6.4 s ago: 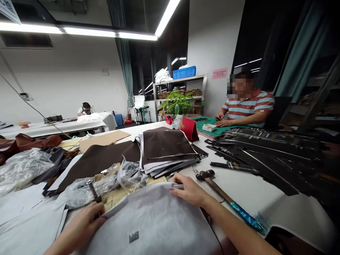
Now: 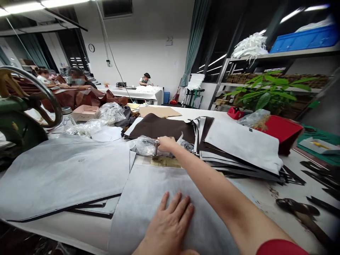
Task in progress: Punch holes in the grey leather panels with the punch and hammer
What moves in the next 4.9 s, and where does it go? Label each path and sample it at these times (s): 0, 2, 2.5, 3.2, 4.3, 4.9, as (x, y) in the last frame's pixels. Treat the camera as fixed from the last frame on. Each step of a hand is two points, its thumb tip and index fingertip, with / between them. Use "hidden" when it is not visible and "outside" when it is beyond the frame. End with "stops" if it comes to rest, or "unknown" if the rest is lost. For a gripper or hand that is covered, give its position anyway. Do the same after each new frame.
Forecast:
grey leather panel with brown reverse: (178, 212) (186, 215) stops
small silver metal plate: hidden hidden (163, 139) (187, 200) (186, 202) (190, 205)
left hand: outside/(195, 205) (204, 251)/(189, 207) (200, 244)/(189, 208) (196, 236)/(188, 209) (194, 234)/(189, 208) (196, 234)/(191, 209)
right hand: (156, 145)/(157, 144) (151, 148)/(154, 146) (162, 138)/(163, 137) (191, 205)/(184, 194) (196, 208)/(189, 207) (200, 201)/(190, 195)

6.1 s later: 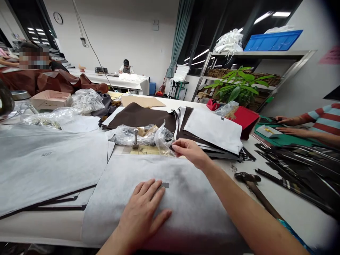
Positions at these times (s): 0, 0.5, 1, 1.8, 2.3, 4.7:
steel punch: (135, 140) (135, 140) (135, 140) (145, 137) (169, 173) (138, 138)
small black fitting: (172, 147) (161, 181) (162, 182) (165, 182) hidden hidden
left hand: (169, 207)/(167, 189) (168, 209)/(165, 186) (168, 208)/(165, 187) (171, 210)/(167, 185) (170, 212)/(167, 187) (138, 143)/(136, 144)
right hand: (170, 146)/(171, 148) (163, 180)/(160, 181) (165, 182)/(161, 181) (143, 148)/(145, 149) (167, 182)/(162, 180) (269, 210)/(267, 197)

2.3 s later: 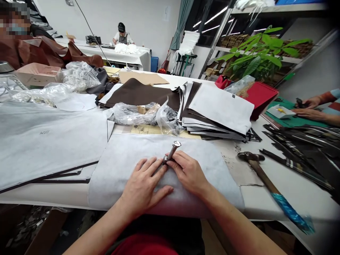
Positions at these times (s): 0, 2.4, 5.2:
grey leather panel with brown reverse: (48, 142) (48, 142) (12, 146)
steel punch: (172, 152) (137, 117) (138, 118)
left hand: (171, 187)/(168, 165) (138, 122)/(137, 124) (69, 169)/(74, 165)
right hand: (169, 160)/(164, 159) (269, 187)/(269, 176) unknown

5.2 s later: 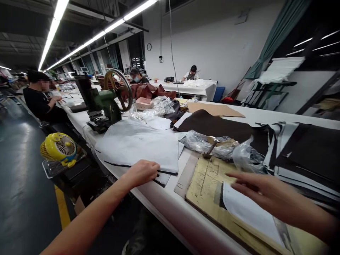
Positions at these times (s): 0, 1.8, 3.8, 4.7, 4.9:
grey leather panel with brown reverse: (141, 145) (264, 246) (236, 223) (240, 224) (240, 224)
left hand: (155, 171)/(158, 170) (236, 169)/(233, 167) (256, 246)/(244, 218) (248, 238)/(241, 215) (248, 237)/(241, 215)

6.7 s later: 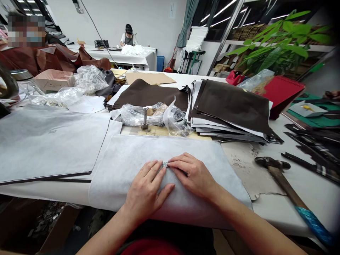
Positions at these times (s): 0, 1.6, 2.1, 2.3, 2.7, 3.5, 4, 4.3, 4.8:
small black fitting: hidden hidden hidden hidden hidden hidden (185, 123) (168, 165) (164, 164)
right hand: (175, 167)/(167, 166) (175, 181)/(166, 168) unknown

